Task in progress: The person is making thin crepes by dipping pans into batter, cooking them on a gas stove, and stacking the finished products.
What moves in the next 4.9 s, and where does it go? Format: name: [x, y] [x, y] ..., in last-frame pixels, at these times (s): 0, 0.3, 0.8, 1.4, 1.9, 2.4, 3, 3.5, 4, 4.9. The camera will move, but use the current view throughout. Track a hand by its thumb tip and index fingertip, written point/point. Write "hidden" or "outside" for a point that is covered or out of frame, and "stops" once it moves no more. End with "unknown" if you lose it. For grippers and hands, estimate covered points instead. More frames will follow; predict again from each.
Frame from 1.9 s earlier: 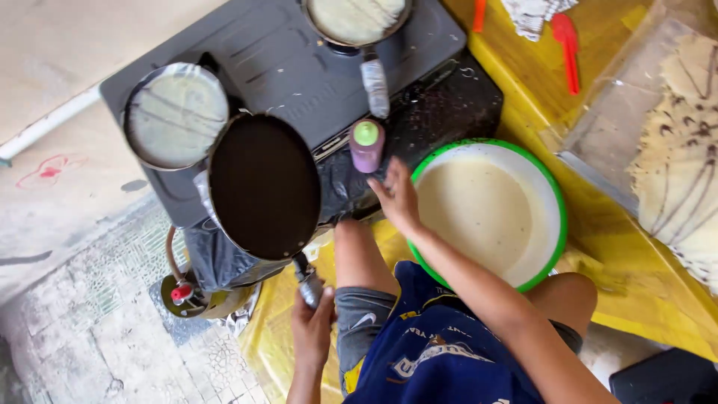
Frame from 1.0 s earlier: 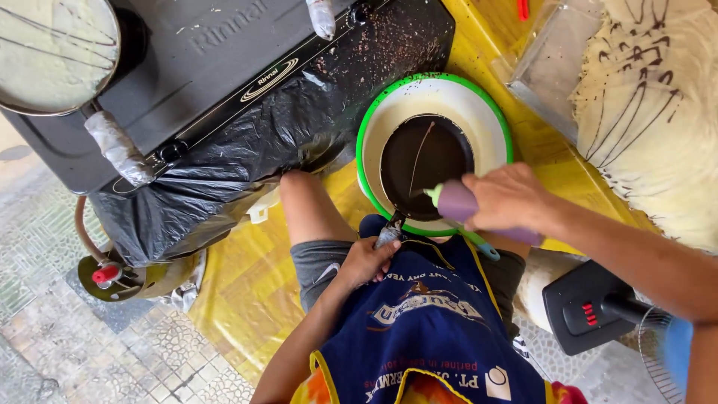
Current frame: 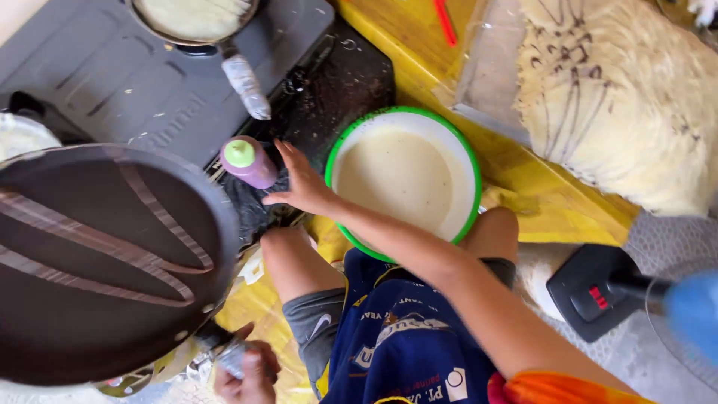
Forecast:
small black frying pan with wrapped handle: [101, 264] [350, 188] [384, 184] [382, 175] [373, 163] [430, 185] [448, 185] [425, 188] [431, 196] [396, 181]
ladle with green handle: [439, 245] [436, 242] [477, 205] [451, 194] [451, 174] [462, 190] [501, 179] [500, 188] [447, 239] [458, 250]
left hand: [253, 349]/[261, 338] [349, 291]/[344, 311] [349, 256]/[328, 268] [358, 236]/[355, 256] [367, 250]/[376, 263] [386, 225]/[388, 248] [402, 260]/[394, 274] [385, 259]/[365, 272] [360, 261]/[350, 272] [359, 249]/[345, 253]
right hand: [266, 203]/[277, 141] [454, 238]/[457, 241] [526, 224]/[526, 222] [512, 231]/[502, 212] [520, 224]/[512, 203] [511, 241]/[508, 214] [542, 241]/[549, 218] [537, 239]/[544, 219] [462, 253]/[462, 252] [329, 134]/[329, 115]

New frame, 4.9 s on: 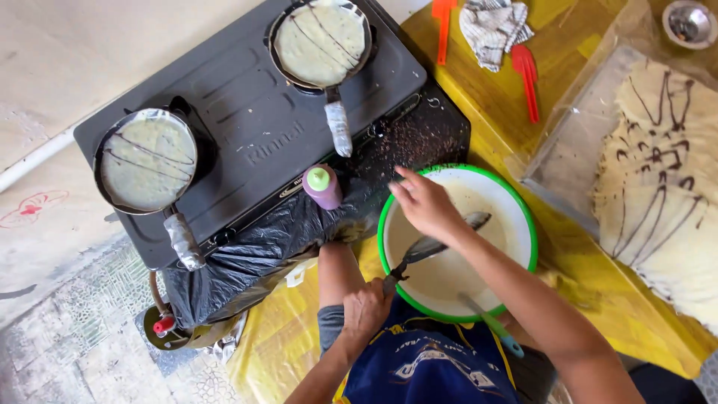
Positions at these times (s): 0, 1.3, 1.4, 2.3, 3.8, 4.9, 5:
small black frying pan with wrapped handle: [443, 238] [304, 55] stops
small black frying pan with wrapped handle: [322, 43] outside outside [398, 140] [452, 260] [407, 234] [420, 240]
purple squeeze bottle with green cap: [322, 187] [322, 187] [322, 187] [322, 187] [523, 312] [317, 191] [317, 191]
ladle with green handle: [488, 320] [488, 320] [488, 320] [488, 320] [488, 320] [479, 302] [489, 296]
left hand: [392, 291]/[379, 291] [336, 127]/[365, 136] [360, 157]/[406, 172] [477, 292]/[456, 252] [419, 329]/[412, 337] [386, 327]/[366, 334] [391, 314]/[371, 325]
right hand: [392, 187]/[396, 168] outside outside [470, 238]/[446, 259] [503, 330]/[520, 293] [497, 319]/[502, 309] [505, 318]/[509, 297]

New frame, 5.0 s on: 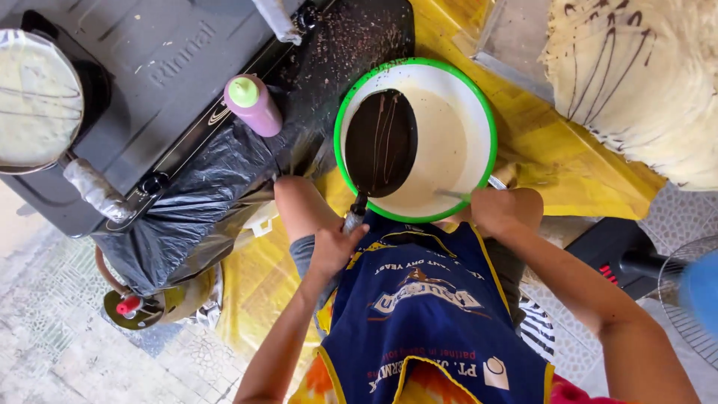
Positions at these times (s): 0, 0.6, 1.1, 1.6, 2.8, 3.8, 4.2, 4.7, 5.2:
small black frying pan with wrapped handle: [380, 143] [394, 135] [376, 119] [382, 99] [448, 140] [431, 151] [419, 148] [449, 147] [142, 42]
small black frying pan with wrapped handle: [25, 101] [25, 101] [25, 101] [25, 101] [25, 101] [25, 101] [25, 101] [25, 101] outside
ladle with green handle: [458, 196] [487, 178] [467, 129] [467, 132] [499, 128] [457, 204] [454, 210] [461, 213] [468, 215]
left hand: [365, 227]/[347, 244] [362, 195]/[343, 209] [353, 185]/[352, 204] [381, 202]/[380, 211] [411, 232]/[407, 238] [361, 205]/[359, 213] [361, 207]/[354, 208] [364, 204]/[359, 208] [192, 175]/[203, 183]
right hand: [475, 214]/[476, 194] [538, 207]/[537, 187] [523, 179]/[518, 154] [538, 185]/[528, 163] [539, 188]/[545, 165] [478, 219]/[473, 214] [463, 226]/[463, 212] [154, 200]/[184, 186] [37, 114]/[28, 131]

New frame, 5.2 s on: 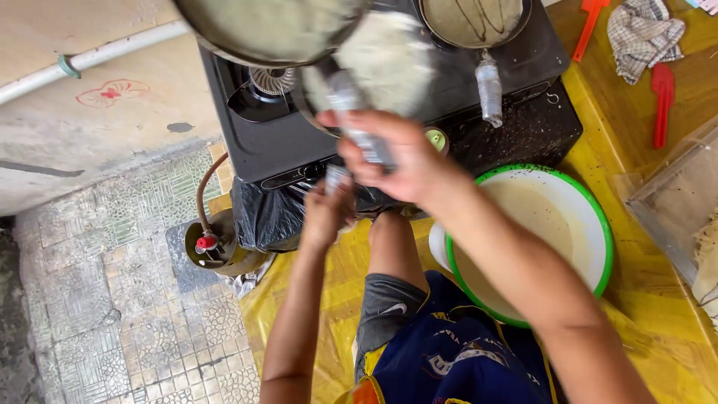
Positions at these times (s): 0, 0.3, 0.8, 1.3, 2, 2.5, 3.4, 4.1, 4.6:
small black frying pan with wrapped handle: [370, 70] [272, 67] stops
small black frying pan with wrapped handle: [275, 13] [500, 58] outside outside outside [380, 147] [475, 232] [489, 211] [298, 140]
purple squeeze bottle with green cap: [434, 143] [434, 143] [434, 143] [434, 143] [434, 143] [465, 193] [534, 304] [585, 284] [412, 159]
left hand: [348, 179]/[349, 188] [288, 141]/[298, 153] unknown
right hand: [349, 115]/[325, 118] [555, 205]/[520, 187] outside outside outside [463, 254]/[422, 265] [498, 314]/[513, 276] [551, 275]/[573, 245] [392, 176]/[423, 141]

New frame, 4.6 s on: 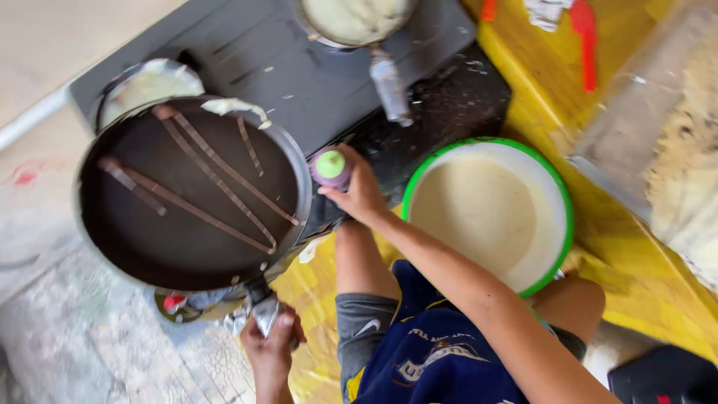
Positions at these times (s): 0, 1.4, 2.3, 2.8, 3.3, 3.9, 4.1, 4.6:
small black frying pan with wrapped handle: [193, 193] outside [463, 190] [424, 203] [438, 217] [478, 218] [473, 205] [469, 193]
ladle with green handle: [525, 306] [525, 306] [525, 306] [525, 306] [531, 259] [547, 272] [545, 254] [564, 234]
red plastic spatula: [586, 40] outside [541, 189] [568, 35] stops
left hand: [290, 312]/[292, 316] outside [428, 296]/[411, 308] [405, 294]/[391, 311] [407, 291]/[389, 310] [431, 264]/[414, 277] [430, 256]/[414, 271] [430, 273]/[429, 286]
right hand: [321, 191]/[342, 147] outside [544, 224]/[554, 198] [505, 205]/[509, 187] [560, 283]/[559, 279] [599, 327]/[599, 300] [603, 315]/[597, 290] [625, 305]/[622, 276]

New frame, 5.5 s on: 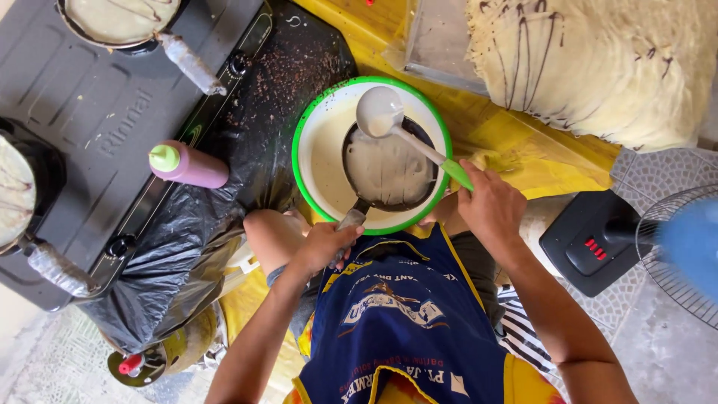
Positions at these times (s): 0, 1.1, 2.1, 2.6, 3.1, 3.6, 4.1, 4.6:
small black frying pan with wrapped handle: [121, 11] [121, 11] [121, 11] outside [394, 39] outside outside [153, 162]
small black frying pan with wrapped handle: [390, 164] [337, 155] [334, 165] [222, 52] outside outside stops
ladle with green handle: [421, 146] [428, 177] [430, 216] stops
left hand: [361, 229]/[352, 245] [314, 221]/[292, 225] [338, 223]/[323, 238] [259, 147]/[268, 157] [160, 50]/[173, 62] [264, 174]/[317, 177] [315, 181]/[343, 184] [288, 238]/[265, 218]
right hand: [463, 189]/[462, 166] [463, 200]/[464, 188] [297, 138]/[301, 109] outside/[184, 4] [462, 133]/[436, 127] [591, 13]/outside outside [281, 224]/[294, 232]

